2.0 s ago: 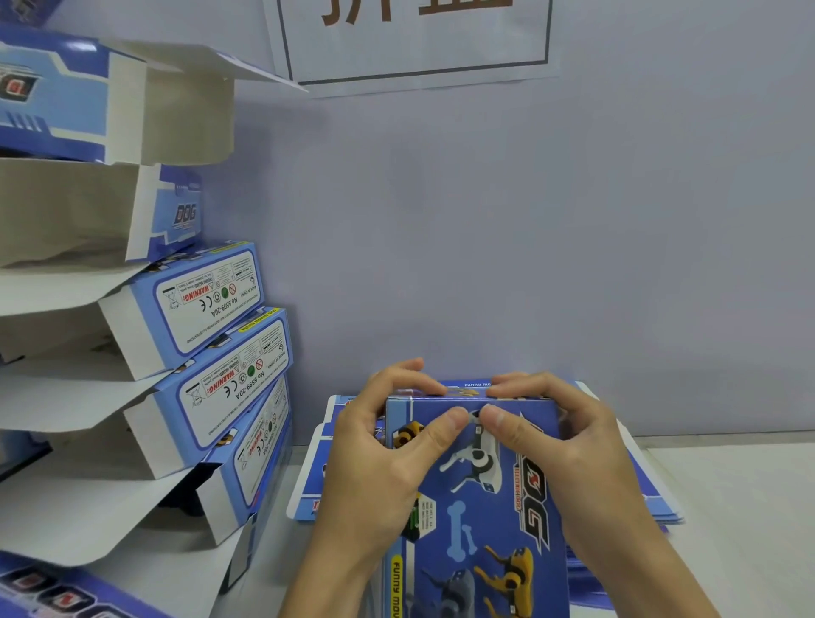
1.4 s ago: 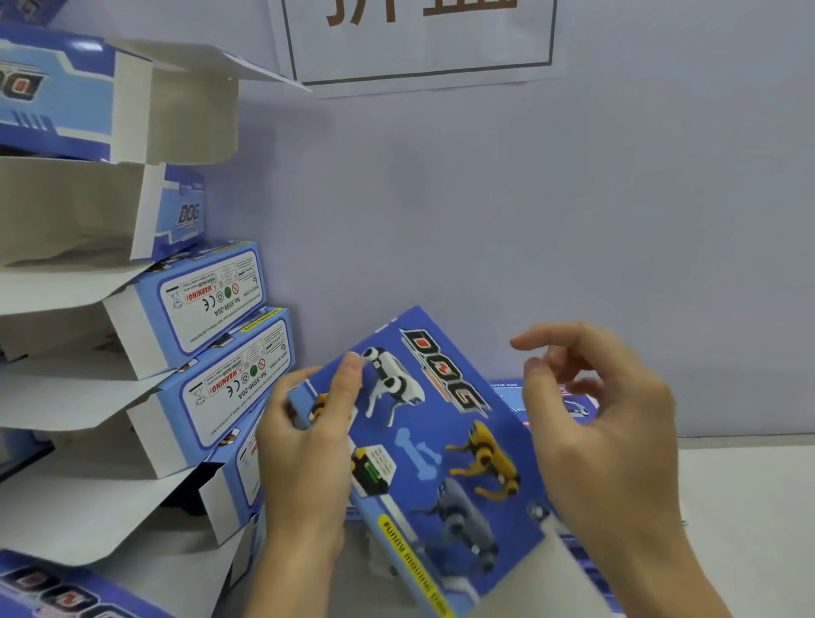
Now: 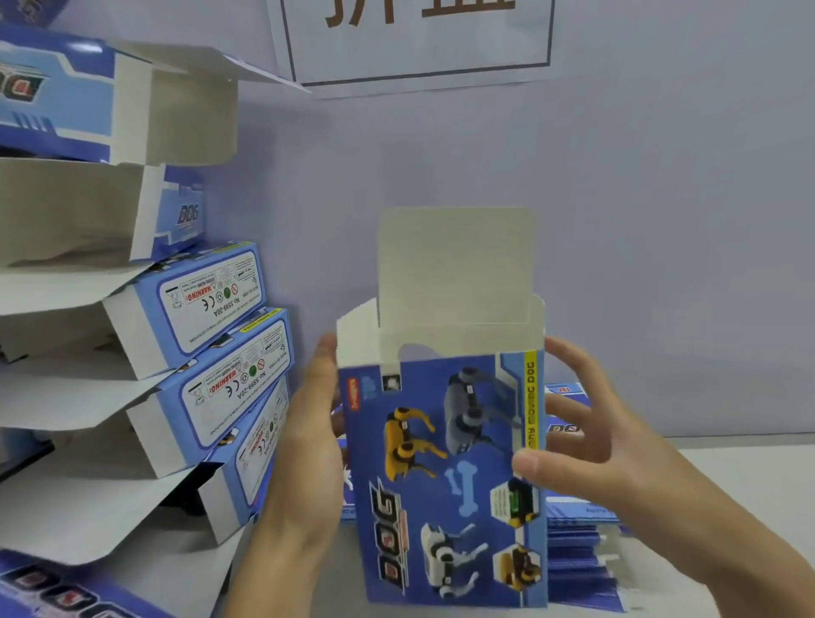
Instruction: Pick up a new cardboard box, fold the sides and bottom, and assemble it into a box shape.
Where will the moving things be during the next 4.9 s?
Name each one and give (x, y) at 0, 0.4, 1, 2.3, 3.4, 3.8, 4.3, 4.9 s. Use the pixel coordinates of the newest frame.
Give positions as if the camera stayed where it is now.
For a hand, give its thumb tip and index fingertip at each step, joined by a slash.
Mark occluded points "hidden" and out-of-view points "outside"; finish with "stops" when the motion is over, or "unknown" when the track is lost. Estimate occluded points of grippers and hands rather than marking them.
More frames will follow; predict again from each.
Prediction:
blue toy dog box: (446, 471) (448, 526) (453, 592) outside (494, 617) outside outside outside
left hand: (335, 340)/(397, 340) (410, 387)/(436, 391) (379, 407)/(375, 475) (374, 450)/(407, 496) (393, 476)/(404, 470) (443, 472)/(462, 434) (498, 434)/(493, 415) (481, 439)/(527, 397)
right hand: (522, 476)/(541, 326) (513, 553)/(497, 386) outside/(491, 440) (595, 476)/(581, 481) (575, 475)/(547, 451) (586, 455)/(558, 430) (663, 423)/(641, 403) (631, 442)/(649, 402)

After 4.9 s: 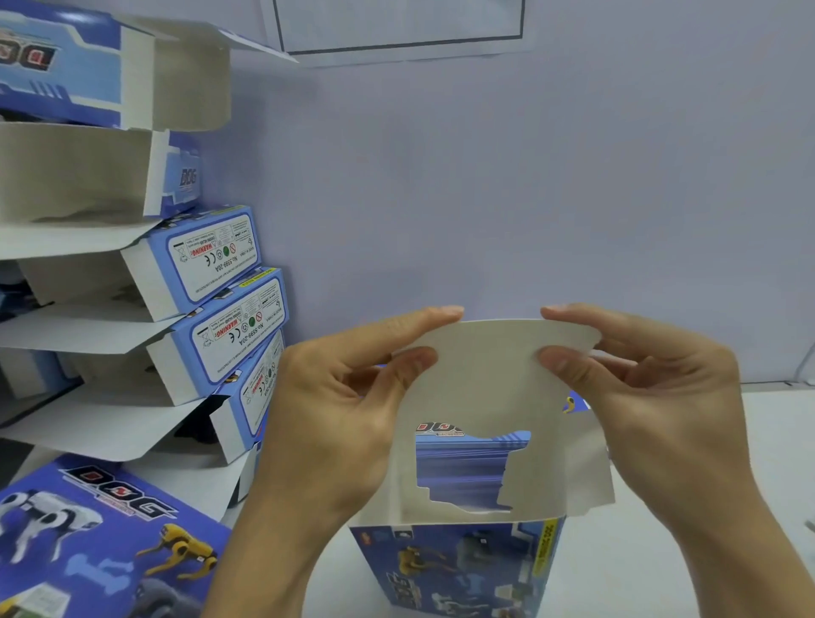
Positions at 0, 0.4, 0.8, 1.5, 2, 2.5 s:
blue toy dog box: (465, 554) (465, 550) (455, 506) (460, 486) (493, 445) (473, 419)
left hand: (434, 352)/(463, 313) (411, 355)/(453, 351) (394, 359)/(368, 295) (402, 383)/(396, 375) (464, 485)/(435, 387) (419, 414)/(405, 383)
right hand: (544, 351)/(550, 314) (551, 353)/(548, 360) (534, 358)/(558, 292) (542, 391)/(520, 380) (637, 339)/(552, 341) (525, 386)/(520, 367)

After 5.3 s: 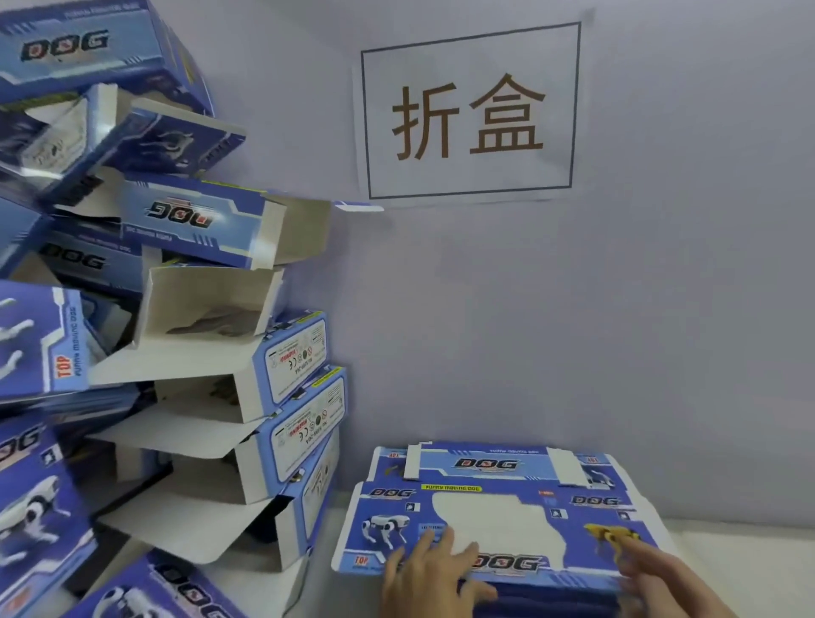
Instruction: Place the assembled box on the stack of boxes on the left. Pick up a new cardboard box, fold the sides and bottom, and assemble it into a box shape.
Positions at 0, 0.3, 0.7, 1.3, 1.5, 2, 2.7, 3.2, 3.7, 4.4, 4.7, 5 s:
blue toy dog box: hidden (490, 518) (517, 506) (554, 499) (525, 514) (518, 528) (485, 512) (553, 526) (559, 530) (529, 549) (530, 559) (545, 580)

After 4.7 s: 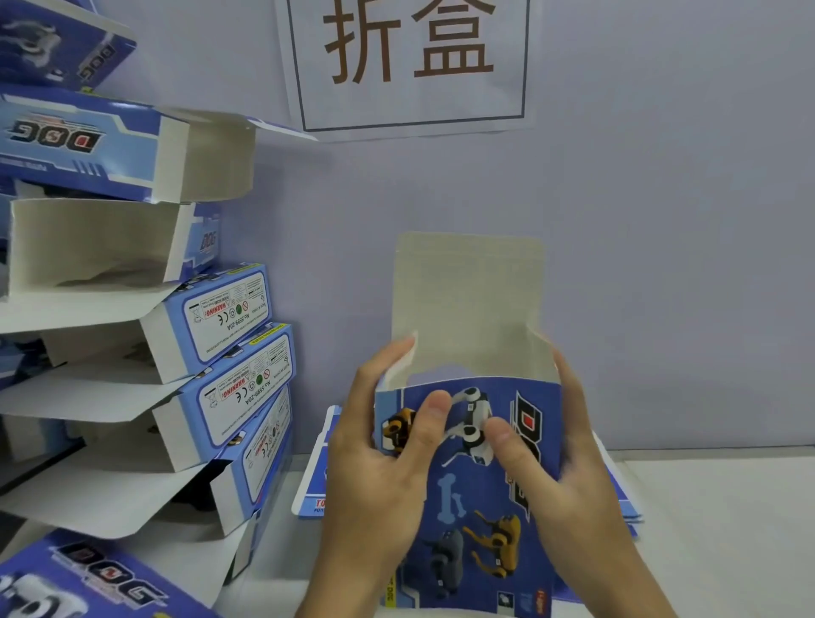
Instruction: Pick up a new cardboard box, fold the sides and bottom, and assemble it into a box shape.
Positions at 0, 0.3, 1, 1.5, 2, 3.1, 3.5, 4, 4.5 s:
blue toy dog box: (469, 491) (479, 509) (495, 503) (492, 501) (492, 493) (482, 491) (499, 498) (502, 497) (476, 496)
left hand: (450, 400)/(428, 342) (412, 357)/(413, 386) (429, 389)/(426, 378) (473, 447)/(455, 397) (456, 407)/(441, 369) (404, 387)/(409, 372) (425, 376)/(451, 372) (425, 385)/(469, 384) (372, 360)/(418, 366)
right hand: (484, 421)/(530, 334) (562, 384)/(512, 397) (546, 389)/(531, 389) (545, 453)/(517, 403) (549, 397)/(528, 362) (549, 399)/(517, 374) (568, 390)/(538, 371) (576, 398)/(551, 371) (565, 382)/(522, 356)

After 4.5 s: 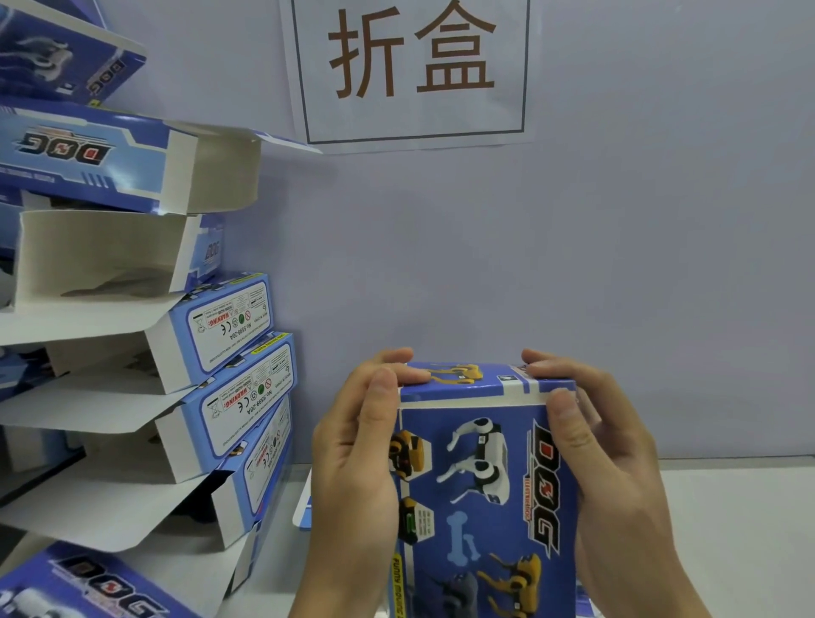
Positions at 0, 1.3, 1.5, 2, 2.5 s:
blue toy dog box: (484, 510) (499, 502) (505, 501) (493, 502) (469, 507)
left hand: (380, 373)/(424, 378) (455, 407)/(448, 379) (499, 429)/(464, 384) (462, 403)/(455, 385) (462, 425)/(416, 351)
right hand: (572, 397)/(526, 369) (587, 380)/(564, 356) (593, 387)/(559, 356) (567, 403)/(543, 387) (521, 398)/(519, 344)

